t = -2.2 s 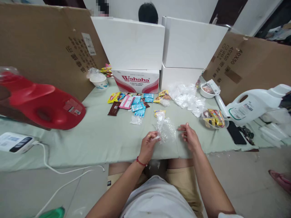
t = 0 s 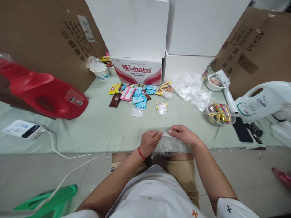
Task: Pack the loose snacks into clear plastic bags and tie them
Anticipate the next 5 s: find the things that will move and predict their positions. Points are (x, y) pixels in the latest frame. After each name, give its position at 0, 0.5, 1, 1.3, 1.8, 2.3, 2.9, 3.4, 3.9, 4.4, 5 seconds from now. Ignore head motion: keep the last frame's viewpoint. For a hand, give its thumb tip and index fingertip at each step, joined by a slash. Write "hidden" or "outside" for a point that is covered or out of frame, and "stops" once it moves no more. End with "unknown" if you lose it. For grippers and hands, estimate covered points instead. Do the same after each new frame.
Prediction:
clear plastic wrap sheet: (170, 143) (163, 133) (167, 129) (160, 129) (160, 137) (165, 132) (162, 128) (163, 133) (169, 134) (166, 137) (166, 132)
left hand: (162, 135)/(163, 138) (142, 123)/(144, 127) (152, 127)/(150, 128) (127, 127)/(124, 128) (158, 136)/(154, 141) (150, 141)/(148, 145) (157, 138)/(154, 141) (139, 135)/(134, 138) (153, 132)/(154, 125) (153, 135)/(154, 125) (150, 135)/(152, 126)
right hand: (169, 130)/(172, 136) (184, 120)/(187, 126) (182, 126)/(181, 127) (178, 125)/(180, 128) (172, 133)/(174, 135) (182, 120)/(186, 122) (175, 124)/(174, 134) (188, 132)/(191, 135) (192, 141)/(196, 146) (164, 110)/(166, 110) (134, 114)/(133, 113)

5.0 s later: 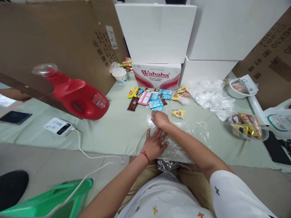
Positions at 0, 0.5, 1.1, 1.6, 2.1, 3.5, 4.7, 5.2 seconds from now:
clear plastic wrap sheet: (183, 140) (183, 143) (181, 142) (177, 142) (175, 143) (182, 132) (180, 135) (182, 138)
yellow snack packet: (178, 113) (178, 113) (184, 96) (181, 91) hidden (184, 137) (186, 136) (181, 137)
yellow snack packet: (176, 97) (176, 97) (176, 97) (176, 97) hidden (178, 139) hidden hidden
small folded clear plastic bag: (151, 121) (202, 103) hidden hidden hidden hidden hidden hidden
left hand: (167, 142)/(168, 132) (167, 142)/(169, 132) (167, 142)/(167, 132) (166, 141)/(167, 132) (166, 141)/(167, 132) (162, 134)/(162, 135) (181, 140)/(186, 136) (170, 138)/(174, 140)
right hand: (151, 118)/(150, 117) (199, 104)/(203, 100) (184, 99)/(188, 99) (178, 93)/(187, 92) unknown

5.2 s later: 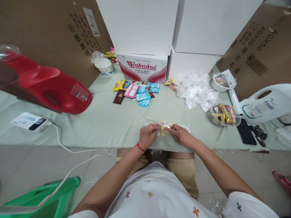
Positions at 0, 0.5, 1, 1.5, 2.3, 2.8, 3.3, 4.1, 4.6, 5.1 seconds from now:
clear plastic wrap sheet: (167, 128) (166, 129) (166, 129) (168, 127) (171, 125) (164, 127) (165, 128) (171, 130) (227, 107) (223, 107)
yellow snack packet: (166, 128) (166, 128) (166, 128) (166, 127) (170, 127) (166, 127) (166, 127) (171, 130) (227, 107) (223, 107)
left hand: (155, 128)/(159, 130) (151, 125)/(149, 125) (150, 129)/(148, 128) (165, 124)/(167, 124) (168, 129)/(170, 127) (159, 126)/(160, 125) (162, 124)/(160, 125) (171, 130)/(171, 129) (155, 133)/(155, 132) (141, 130)/(142, 130)
right hand: (172, 133)/(164, 130) (173, 133)/(164, 130) (172, 132)/(164, 130) (171, 134)/(163, 133) (176, 118)/(177, 121) (162, 134)/(160, 125) (163, 142)/(162, 131) (171, 135)/(175, 125) (231, 105)/(230, 107) (218, 103)/(220, 99)

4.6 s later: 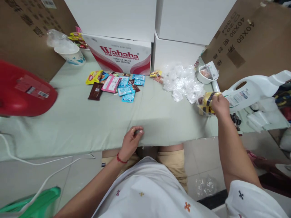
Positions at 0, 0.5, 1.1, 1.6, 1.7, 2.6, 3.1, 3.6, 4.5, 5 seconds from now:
clear plastic wrap sheet: (211, 99) (208, 99) (203, 99) (213, 92) (210, 83) (203, 74) stops
yellow snack packet: (211, 99) (208, 99) (203, 99) (213, 92) (210, 83) (203, 74) stops
clear plastic bowl of snacks: (207, 106) (207, 106) (207, 106) (214, 95) (212, 86) (204, 77) stops
clear plastic wrap sheet: hidden hidden (145, 112) (149, 109) (149, 108) (150, 109) (149, 108) (149, 105) stops
pile of folded clear plastic bags: (183, 83) (183, 83) (183, 83) (183, 83) (183, 83) (177, 80) (167, 85) (167, 85) (164, 84) (164, 84)
left hand: (142, 130)/(143, 129) (125, 128)/(128, 128) (148, 111)/(146, 107) (153, 106)/(152, 105) (153, 106)/(152, 105) (153, 106)/(153, 106) (153, 105)/(152, 105) (151, 109)/(148, 101) (151, 104)/(148, 108) (148, 101)/(146, 105)
right hand: (215, 97)/(214, 99) (204, 95)/(205, 91) (154, 110)/(152, 109) (213, 101)/(212, 99) (209, 92)/(208, 91) (186, 80)/(189, 80) (182, 76)/(184, 77) unknown

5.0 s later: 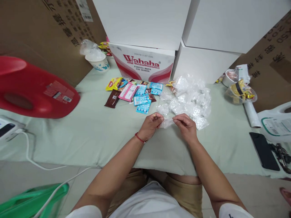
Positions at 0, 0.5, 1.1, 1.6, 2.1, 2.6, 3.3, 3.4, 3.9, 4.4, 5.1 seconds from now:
clear plastic wrap sheet: (167, 121) (168, 118) (167, 122) (165, 127) (166, 129) (169, 132) (170, 130) (170, 129) (169, 122) (171, 131) (171, 130)
left hand: (166, 118)/(162, 120) (163, 116)/(159, 117) (154, 113)/(158, 119) (165, 118)/(162, 124) (161, 115)/(161, 126) (169, 124)/(168, 126) (169, 122)/(167, 124) (169, 122)/(167, 125) (164, 118)/(163, 121) (165, 119)/(163, 122) (171, 126)/(169, 127)
right hand: (175, 120)/(173, 119) (180, 116)/(181, 109) (178, 117)/(176, 117) (177, 120)/(174, 120) (178, 119)/(175, 119) (175, 121)/(171, 121) (171, 121)/(172, 124) (170, 123)/(171, 125) (174, 118)/(173, 117) (173, 120)/(173, 120) (174, 117)/(174, 121)

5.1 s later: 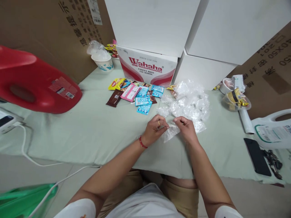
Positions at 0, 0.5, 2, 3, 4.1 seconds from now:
clear plastic wrap sheet: (170, 131) (174, 136) (161, 151) (163, 136) (152, 138)
left hand: (170, 127)/(169, 128) (169, 155)/(173, 159) (155, 138)/(158, 143) (142, 144)/(140, 138) (174, 162)/(171, 157)
right hand: (174, 119)/(174, 123) (200, 122)/(197, 123) (172, 139)/(171, 137) (190, 139)/(190, 141) (176, 163)/(172, 160)

